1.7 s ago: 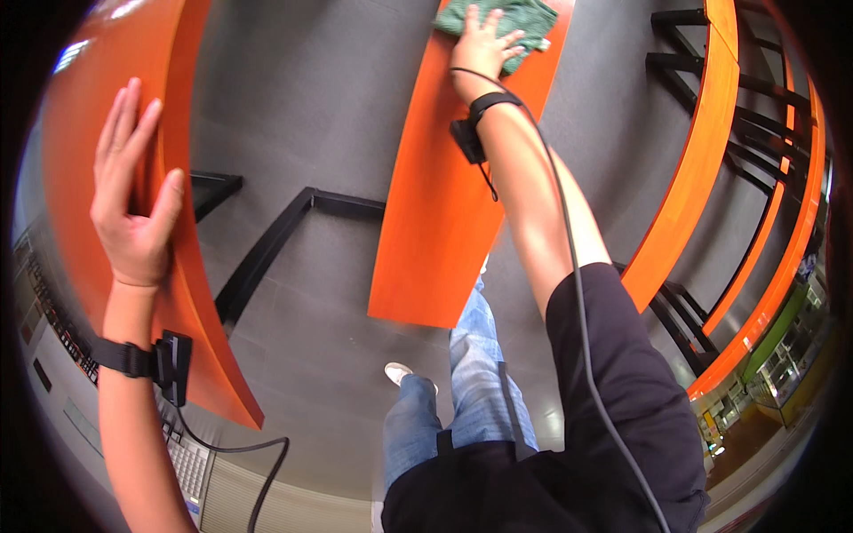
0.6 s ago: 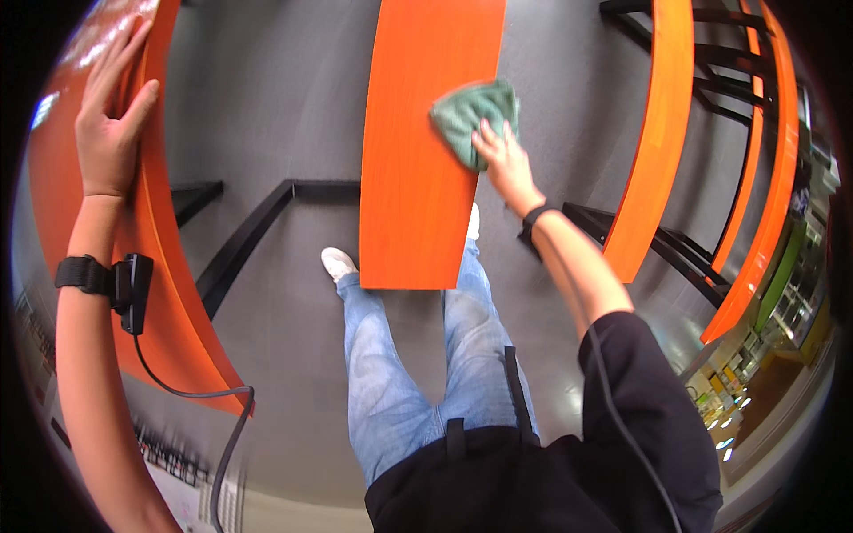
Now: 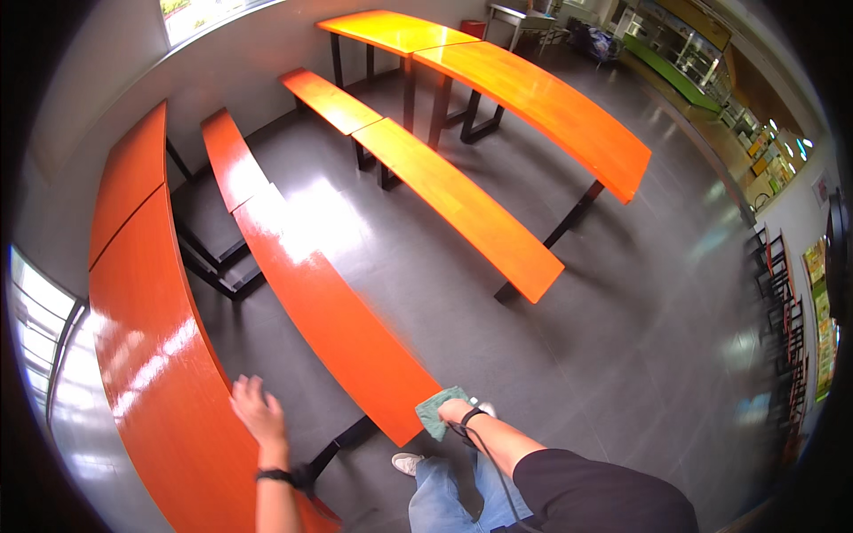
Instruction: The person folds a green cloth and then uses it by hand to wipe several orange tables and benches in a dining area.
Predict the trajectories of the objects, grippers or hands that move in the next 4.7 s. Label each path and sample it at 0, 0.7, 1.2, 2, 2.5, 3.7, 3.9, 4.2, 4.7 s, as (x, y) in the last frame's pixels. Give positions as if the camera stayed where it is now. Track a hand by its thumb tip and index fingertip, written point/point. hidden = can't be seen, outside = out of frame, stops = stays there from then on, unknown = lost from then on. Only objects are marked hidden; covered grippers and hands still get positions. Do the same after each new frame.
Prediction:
green cloth: (440, 410) (577, 452) (455, 488) (162, 491) (190, 494) (174, 469) (137, 418) (125, 378) (142, 382)
left hand: (270, 400)/(261, 386) outside outside outside outside (115, 492)/(119, 492) (107, 470)/(111, 471) (90, 427)/(94, 429) (77, 353)/(80, 353)
right hand: (448, 419)/(446, 418) (560, 450)/(560, 444) (473, 490)/(464, 482) (166, 497)/(169, 492) (204, 515)/(191, 496) (173, 474)/(179, 470) (134, 416)/(141, 412) (122, 377)/(131, 378) (139, 376)/(144, 379)

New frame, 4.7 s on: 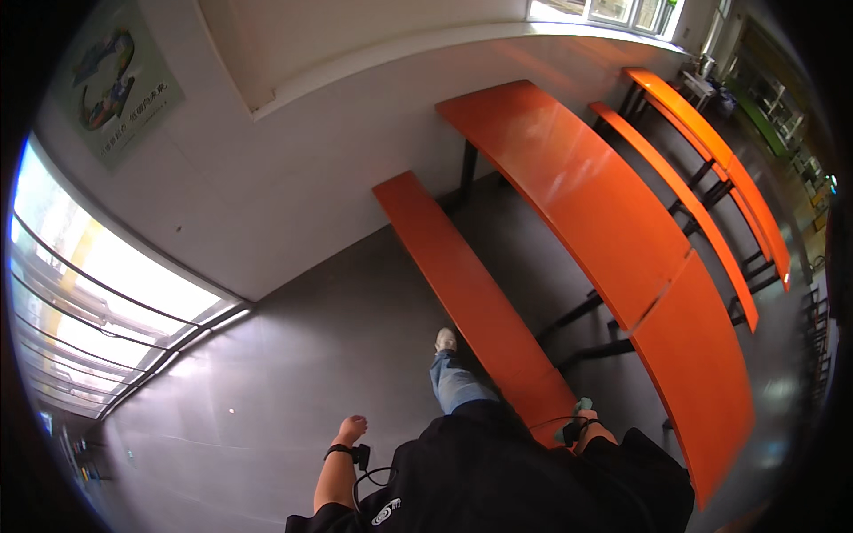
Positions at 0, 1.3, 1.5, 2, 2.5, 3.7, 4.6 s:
green cloth: (580, 417) (315, 98) (311, 100) (401, 70) (411, 70) (321, 105) (350, 164)
left hand: (363, 423)/(366, 421) (300, 96)/(302, 87) (308, 95)/(305, 92) (406, 65)/(402, 58) (403, 65)/(401, 65) (314, 103)/(324, 90) (335, 175)/(347, 179)
right hand: (569, 414)/(573, 413) (314, 118)/(301, 106) (312, 120)/(302, 113) (397, 84)/(393, 74) (398, 80)/(395, 71) (332, 118)/(315, 111) (344, 160)/(336, 151)

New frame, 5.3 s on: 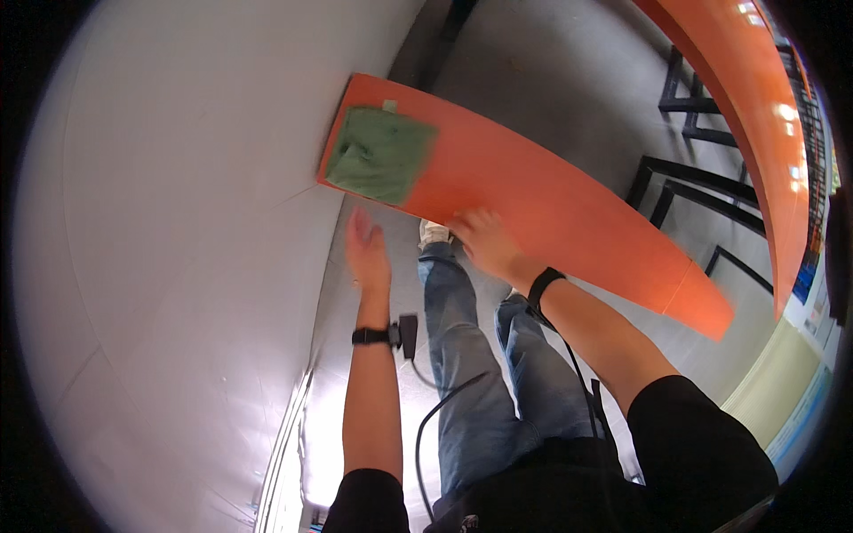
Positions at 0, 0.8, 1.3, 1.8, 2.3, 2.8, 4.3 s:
green cloth: (380, 155) (371, 139) (566, 188) (606, 250) (436, 204) (334, 197) (660, 299)
left hand: (376, 225)/(356, 207) (365, 148)/(359, 132) (570, 203)/(571, 183) (608, 270)/(611, 265) (456, 239)/(458, 235) (351, 226)/(338, 224) (678, 317)/(669, 330)
right hand: (463, 243)/(446, 228) (385, 137)/(401, 132) (585, 199)/(588, 202) (616, 272)/(619, 268) (481, 235)/(495, 240) (362, 223)/(380, 210) (682, 308)/(683, 308)

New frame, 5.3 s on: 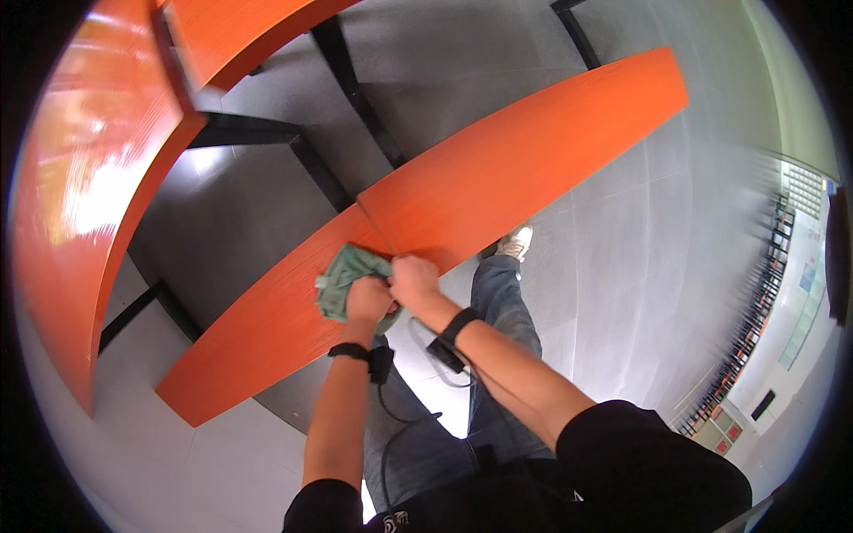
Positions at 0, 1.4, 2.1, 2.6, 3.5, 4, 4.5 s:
green cloth: (355, 284) (548, 159) (386, 225) (375, 233) (431, 201) (369, 231) (241, 341)
left hand: (392, 290)/(388, 298) (579, 175)/(564, 180) (407, 232)/(397, 255) (410, 240)/(386, 257) (475, 191)/(455, 212) (398, 250)/(389, 263) (265, 351)/(267, 367)
right hand: (393, 283)/(400, 276) (574, 162)/(587, 164) (425, 231)/(442, 216) (421, 234)/(434, 227) (489, 190)/(495, 184) (416, 249)/(417, 221) (265, 347)/(262, 338)

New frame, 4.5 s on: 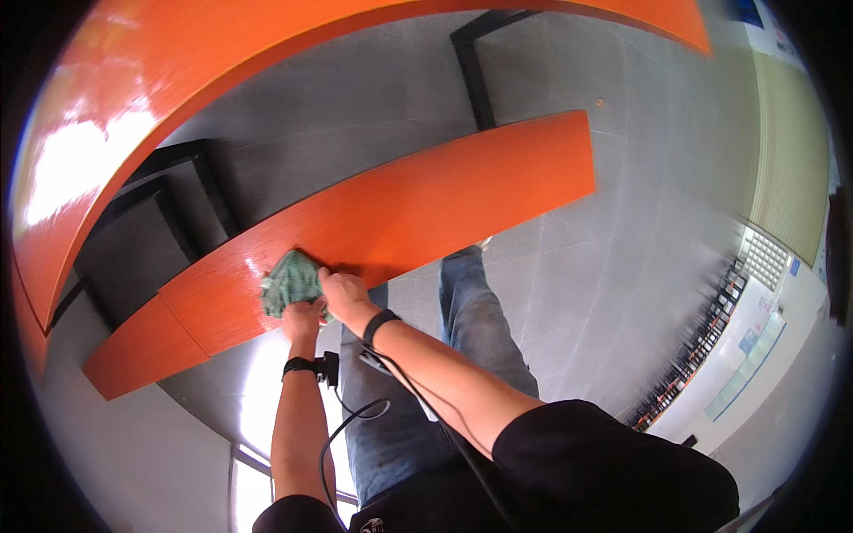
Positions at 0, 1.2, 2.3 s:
green cloth: (295, 284) (557, 156) (667, 151)
left hand: (323, 297)/(319, 316) (576, 144)/(575, 164) (673, 130)/(654, 154)
right hand: (330, 291)/(328, 280) (584, 134)/(580, 127) (685, 166)/(673, 156)

